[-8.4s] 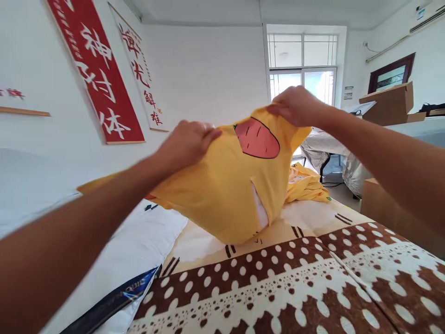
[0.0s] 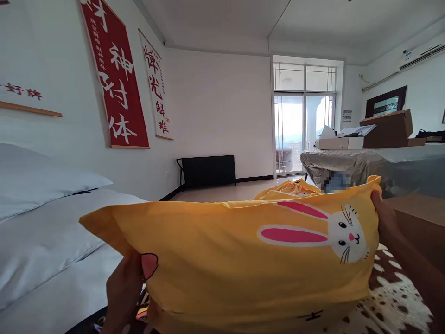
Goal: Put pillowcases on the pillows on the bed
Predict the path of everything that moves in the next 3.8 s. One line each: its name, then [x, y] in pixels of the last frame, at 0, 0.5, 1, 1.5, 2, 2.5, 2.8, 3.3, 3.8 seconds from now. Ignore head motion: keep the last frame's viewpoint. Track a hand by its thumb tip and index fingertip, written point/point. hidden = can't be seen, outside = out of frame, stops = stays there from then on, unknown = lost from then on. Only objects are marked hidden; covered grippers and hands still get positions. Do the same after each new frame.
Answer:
pillow in yellow rabbit-print pillowcase: [250, 260] [249, 262] [267, 140] [268, 204] [272, 211] [259, 206] [255, 208] [250, 221] [221, 244]
left hand: [143, 259]/[144, 262] [165, 261]/[164, 270] [230, 222]/[228, 225] [188, 193]/[167, 157] [210, 179]/[202, 183] unknown

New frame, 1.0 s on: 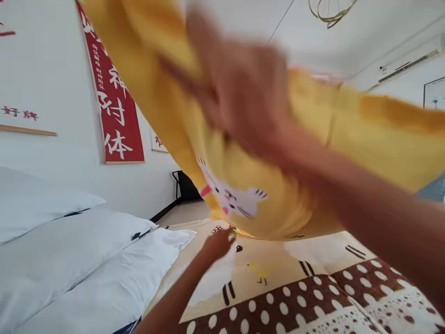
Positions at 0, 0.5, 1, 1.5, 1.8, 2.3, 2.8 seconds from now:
pillow in yellow rabbit-print pillowcase: [264, 162] [268, 220] [272, 227] [259, 221] [255, 225] [251, 238] [225, 266]
left hand: [230, 239]/[228, 242] [191, 215]/[170, 181] [211, 198]/[203, 202] unknown
right hand: [183, 118]/[205, 128] [177, 196]/[182, 195] [225, 192]/[216, 184] [314, 177]/[310, 166] [311, 174]/[312, 173] [282, 174]/[292, 179] [227, 189]/[231, 182]

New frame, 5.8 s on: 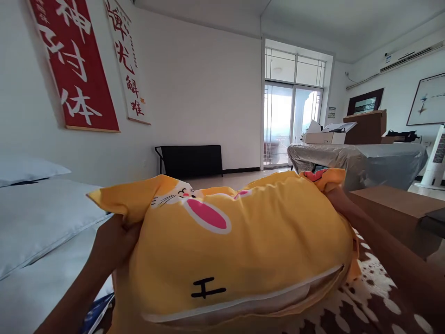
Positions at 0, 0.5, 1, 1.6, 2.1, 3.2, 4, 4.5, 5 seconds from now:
pillow in yellow rabbit-print pillowcase: [240, 255] [225, 258] [230, 253] [246, 263] [229, 272] [231, 273] [230, 267] [232, 265] [233, 271]
right hand: [309, 195]/[311, 188] [338, 171]/[343, 168] [344, 172]/[349, 177] [125, 193]/[134, 192] [76, 190]/[89, 203] [79, 197]/[97, 212] [38, 229]/[67, 240] [12, 249]/[44, 262] [35, 228]/[37, 239]

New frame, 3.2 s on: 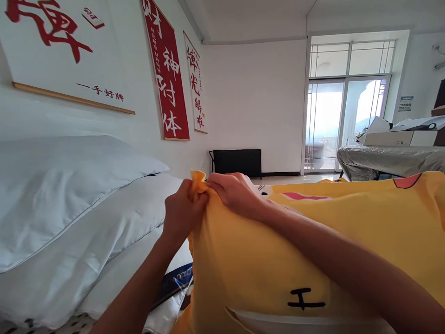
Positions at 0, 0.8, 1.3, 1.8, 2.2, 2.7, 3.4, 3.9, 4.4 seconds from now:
left hand: [204, 194]/[193, 198] [183, 195]/[177, 212] [172, 197]/[171, 216] [198, 219]/[190, 210] [192, 213]/[176, 209] [214, 210]/[202, 215] unknown
right hand: [211, 184]/[216, 195] [197, 201]/[201, 210] [187, 210]/[195, 221] [193, 200]/[194, 207] [199, 190]/[208, 194] [190, 186]/[203, 194] [200, 209]/[205, 202] [197, 204]/[203, 209] [201, 196]/[214, 201]

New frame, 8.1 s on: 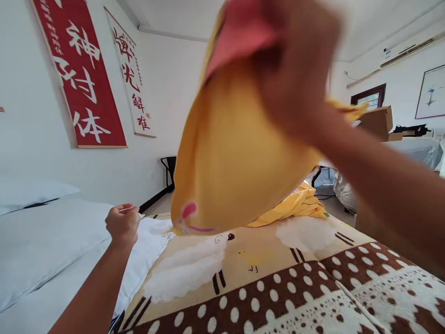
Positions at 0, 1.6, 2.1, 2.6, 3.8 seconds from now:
pillow in yellow rabbit-print pillowcase: [247, 144] [250, 165] [263, 285] [267, 279] [244, 248]
left hand: [140, 204]/[134, 204] [101, 126]/[132, 114] [165, 289]/[172, 262] [201, 279]/[205, 258] unknown

